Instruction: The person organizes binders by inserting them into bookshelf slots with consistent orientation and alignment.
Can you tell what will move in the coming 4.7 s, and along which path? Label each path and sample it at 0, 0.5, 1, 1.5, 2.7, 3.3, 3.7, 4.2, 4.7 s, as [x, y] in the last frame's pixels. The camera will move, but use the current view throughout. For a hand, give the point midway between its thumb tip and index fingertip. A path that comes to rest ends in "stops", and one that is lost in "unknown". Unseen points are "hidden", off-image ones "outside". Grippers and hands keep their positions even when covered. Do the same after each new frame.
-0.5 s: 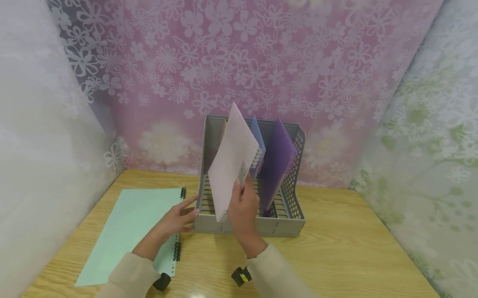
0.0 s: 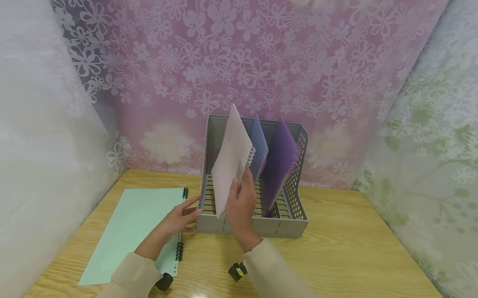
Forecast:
pale pink spiral notebook: [232, 160] [230, 159] [229, 159] [226, 160] [226, 165] stops
right hand: [245, 170] [242, 168] [240, 169] [237, 172] [234, 180] [236, 184] [231, 193] [230, 192] [226, 189]

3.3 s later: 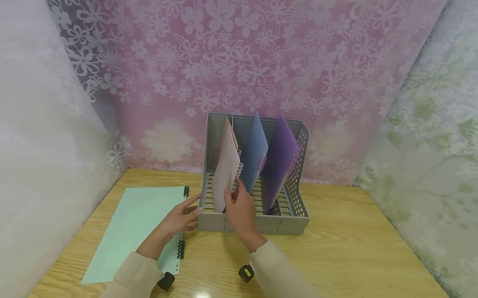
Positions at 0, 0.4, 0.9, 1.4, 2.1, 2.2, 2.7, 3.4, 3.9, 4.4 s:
right hand: [236, 183] [231, 191] [230, 191] [227, 187] [225, 184] [226, 184] [226, 183] [225, 188] [221, 198] [208, 215]

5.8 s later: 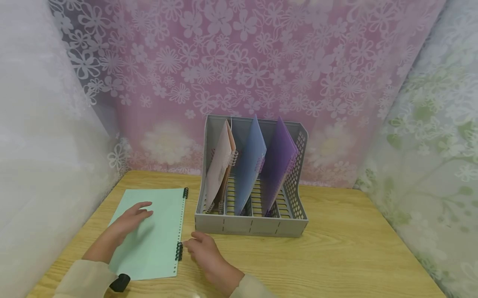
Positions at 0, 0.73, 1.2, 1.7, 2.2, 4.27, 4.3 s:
mint green ring binder notebook: [145, 232] [145, 232] [145, 232] [144, 231] [143, 230] [148, 220] [148, 219]
left hand: [158, 207] [136, 204] [130, 204] [123, 202] [120, 205] unknown
right hand: [193, 236] [192, 235] [192, 234] [186, 236] [186, 234] [182, 224] [182, 224]

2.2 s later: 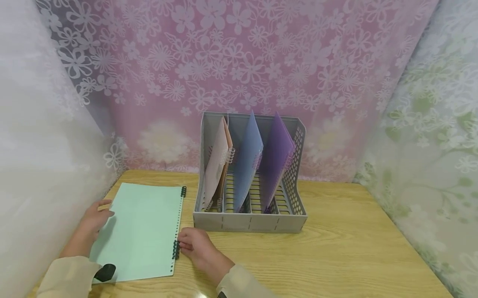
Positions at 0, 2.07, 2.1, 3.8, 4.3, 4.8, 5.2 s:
mint green ring binder notebook: [140, 230] [144, 221] [145, 220] [170, 210] [179, 209] [194, 214] [210, 219]
right hand: [184, 233] [180, 224] [180, 224] [205, 223] [216, 229] [236, 240] [248, 243]

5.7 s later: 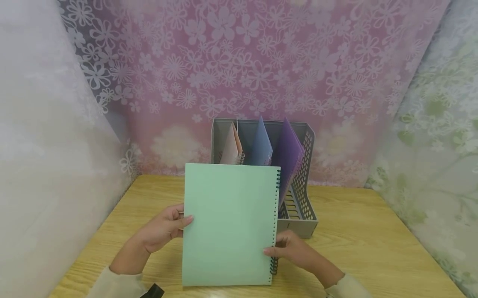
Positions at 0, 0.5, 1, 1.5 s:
mint green ring binder notebook: [230, 225] [238, 227] [242, 229] [248, 231]
left hand: [204, 212] [212, 210] [215, 212] [221, 214]
right hand: [268, 249] [273, 237] [279, 227] [283, 227]

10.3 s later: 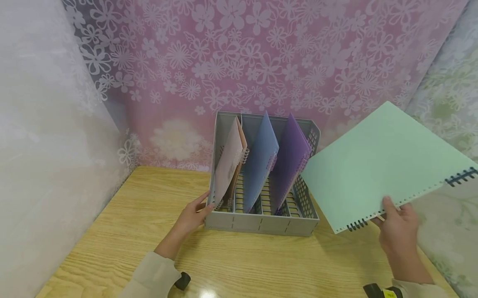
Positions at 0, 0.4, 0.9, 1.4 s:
mint green ring binder notebook: hidden [374, 159] [358, 152] [343, 151]

